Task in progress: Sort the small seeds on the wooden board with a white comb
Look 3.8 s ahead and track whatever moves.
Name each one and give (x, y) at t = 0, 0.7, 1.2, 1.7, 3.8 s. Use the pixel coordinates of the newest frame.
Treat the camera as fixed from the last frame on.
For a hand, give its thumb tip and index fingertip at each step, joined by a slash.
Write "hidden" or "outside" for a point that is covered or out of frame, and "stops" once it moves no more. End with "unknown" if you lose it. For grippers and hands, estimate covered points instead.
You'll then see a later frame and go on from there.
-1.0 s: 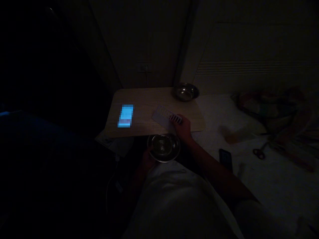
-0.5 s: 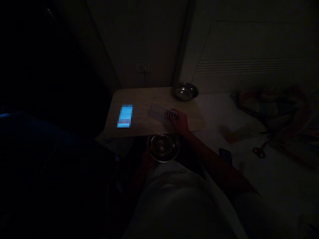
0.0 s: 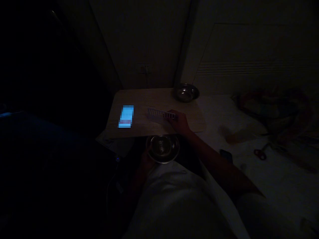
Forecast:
white slotted comb: (162, 116) (161, 120) (160, 121) (160, 124) (164, 123)
small steel bowl: (162, 148) (159, 148) (157, 148) (157, 148) (157, 151)
left hand: (151, 146)/(153, 143) (144, 146)/(148, 143) stops
right hand: (167, 118)/(166, 116) (166, 121)/(165, 119) (166, 123)/(165, 121) (166, 125)/(165, 123) (168, 125)/(168, 125)

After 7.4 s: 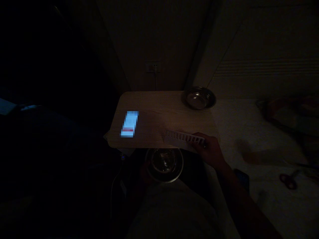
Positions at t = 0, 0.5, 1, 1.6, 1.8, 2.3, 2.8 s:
right hand: (191, 142)/(189, 139) (191, 139)/(190, 137) (188, 142)/(184, 139) (189, 143)/(185, 142) (189, 144)/(184, 142) (187, 146)/(182, 144) (188, 148)/(183, 146)

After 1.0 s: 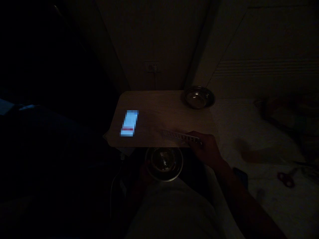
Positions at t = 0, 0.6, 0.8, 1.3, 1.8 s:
right hand: (187, 140)/(183, 138) (188, 142)/(184, 140) (188, 143)/(184, 140) (187, 145)/(182, 143) (187, 147)/(183, 145)

